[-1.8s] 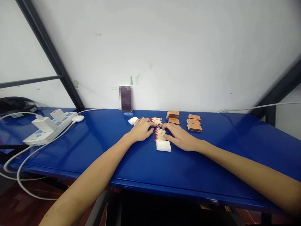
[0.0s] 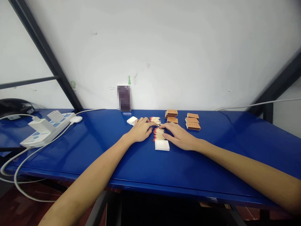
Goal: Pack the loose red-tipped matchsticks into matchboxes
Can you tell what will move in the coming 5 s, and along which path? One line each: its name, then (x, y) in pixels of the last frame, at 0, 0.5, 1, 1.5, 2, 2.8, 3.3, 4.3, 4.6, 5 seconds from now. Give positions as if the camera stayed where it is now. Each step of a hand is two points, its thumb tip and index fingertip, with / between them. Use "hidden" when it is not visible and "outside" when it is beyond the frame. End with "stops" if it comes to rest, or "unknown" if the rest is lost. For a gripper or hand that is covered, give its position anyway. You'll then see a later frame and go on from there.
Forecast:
left hand: (151, 128)/(157, 124) (152, 128)/(159, 125) (152, 129)/(156, 124) (152, 129)/(156, 125) (152, 130)/(155, 125) (148, 128)/(154, 124) (150, 129)/(157, 125) (161, 138)/(162, 125) (160, 136)/(162, 124) (160, 141)/(163, 126)

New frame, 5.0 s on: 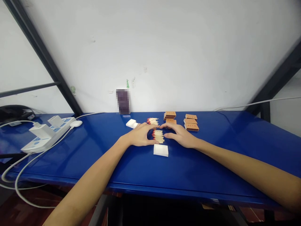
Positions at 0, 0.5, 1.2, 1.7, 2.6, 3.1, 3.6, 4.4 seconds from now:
bunch of red-tipped matchsticks: (158, 136) (158, 136) (158, 135) (159, 136) (160, 135) (162, 145) stops
left hand: (159, 143)/(162, 128) (159, 142)/(162, 129) (159, 138)/(162, 131) (159, 139)/(159, 138) (159, 138)/(160, 136) (160, 150)/(157, 146) (161, 152)/(157, 148) (152, 146)/(158, 145)
right hand: (164, 134)/(158, 129) (160, 142)/(156, 132) (161, 138)/(158, 135) (162, 138)/(157, 137) (160, 136)/(158, 137) (162, 148)/(160, 149) stops

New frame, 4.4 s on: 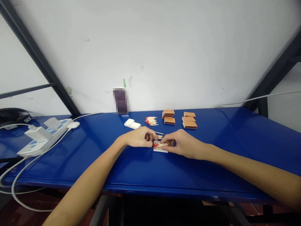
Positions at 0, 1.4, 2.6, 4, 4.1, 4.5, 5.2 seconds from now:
left hand: (151, 145)/(157, 144) (155, 135)/(153, 139) (152, 124)/(142, 131) (154, 133)/(155, 130) (152, 131)/(153, 129) (157, 138)/(159, 130) (156, 137)/(156, 137)
right hand: (162, 148)/(161, 148) (162, 148)/(159, 148) (168, 145)/(167, 147) (166, 154)/(167, 153) (166, 154)/(168, 153) (165, 154)/(161, 147) (165, 132)/(162, 130)

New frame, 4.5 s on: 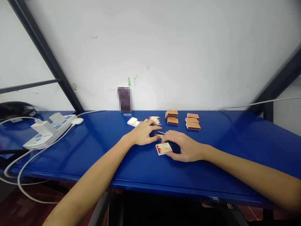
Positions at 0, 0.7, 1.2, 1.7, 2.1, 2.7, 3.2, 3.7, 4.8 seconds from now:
small bunch of a few matchsticks: (159, 136) (161, 136) (161, 135) (162, 134) (163, 133) (163, 132) (164, 140) (164, 142) (164, 144)
left hand: (160, 137)/(162, 129) (159, 136)/(159, 136) (160, 134)/(158, 136) (161, 134)/(159, 136) (161, 133)/(160, 136) (161, 132)/(160, 136) (162, 144)/(161, 146) (162, 144)/(163, 141) (158, 141)/(153, 142)
right hand: (168, 153)/(164, 146) (168, 132)/(165, 130) (162, 135)/(162, 135) (162, 135)/(163, 135) (163, 134)/(162, 137) (165, 133)/(165, 136) (166, 142)/(168, 144) (166, 144)/(167, 144) (168, 142)/(170, 145)

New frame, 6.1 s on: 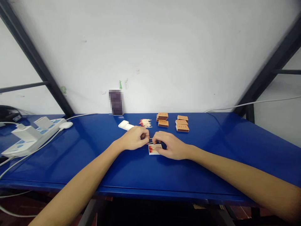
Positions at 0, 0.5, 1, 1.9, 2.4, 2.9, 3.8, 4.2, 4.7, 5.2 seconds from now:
white matchbox tray: (155, 149) (155, 146) (155, 151) (155, 149) (155, 149) (155, 149) (153, 151) (152, 146) (152, 144) (151, 140)
bunch of red-tipped matchsticks: (155, 149) (154, 146) (155, 150) (154, 149) (154, 149) (154, 149) (153, 149) (152, 145) (151, 143) (150, 140)
left hand: (146, 139)/(145, 142) (151, 139)/(152, 139) (150, 140)/(150, 142) (149, 140)/(147, 140) (151, 139)/(149, 140) (151, 138)/(149, 140) (150, 149)/(150, 150) (149, 145)/(149, 144) (153, 146)/(153, 139) (151, 145)/(152, 139)
right hand: (158, 148)/(156, 147) (155, 151)/(153, 146) (155, 155)/(153, 149) (158, 136)/(156, 138) (155, 138)/(155, 141) (155, 138)/(154, 139) (157, 149)/(157, 151) (155, 149)/(157, 149) (164, 132)/(164, 127) (168, 135)/(165, 130)

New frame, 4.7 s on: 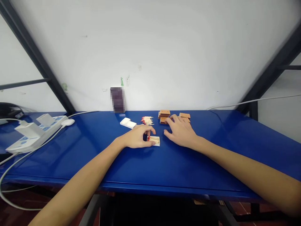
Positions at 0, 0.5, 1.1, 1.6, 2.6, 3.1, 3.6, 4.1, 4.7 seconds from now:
orange matchbox sleeve: hidden hidden (176, 126) (176, 126) (161, 135) (155, 137) (167, 119) stops
white matchbox tray: (131, 125) (131, 125) (131, 125) (131, 125) (131, 125) (131, 125) (131, 125) (133, 126) (154, 144)
left hand: (155, 143)/(155, 136) (153, 142)/(154, 136) (154, 141)/(155, 135) (154, 141)/(154, 135) (156, 142)/(159, 131) (155, 144)/(159, 122) (125, 121)/(130, 117) (133, 126)/(135, 126) (153, 141)/(149, 142)
right hand: (166, 129)/(166, 124) (170, 133)/(167, 127) (176, 126)/(172, 123) (178, 128)/(178, 126) (165, 140)/(160, 133) (158, 141)/(155, 137) (169, 121)/(166, 120) (162, 130)/(156, 129) (162, 131)/(164, 136)

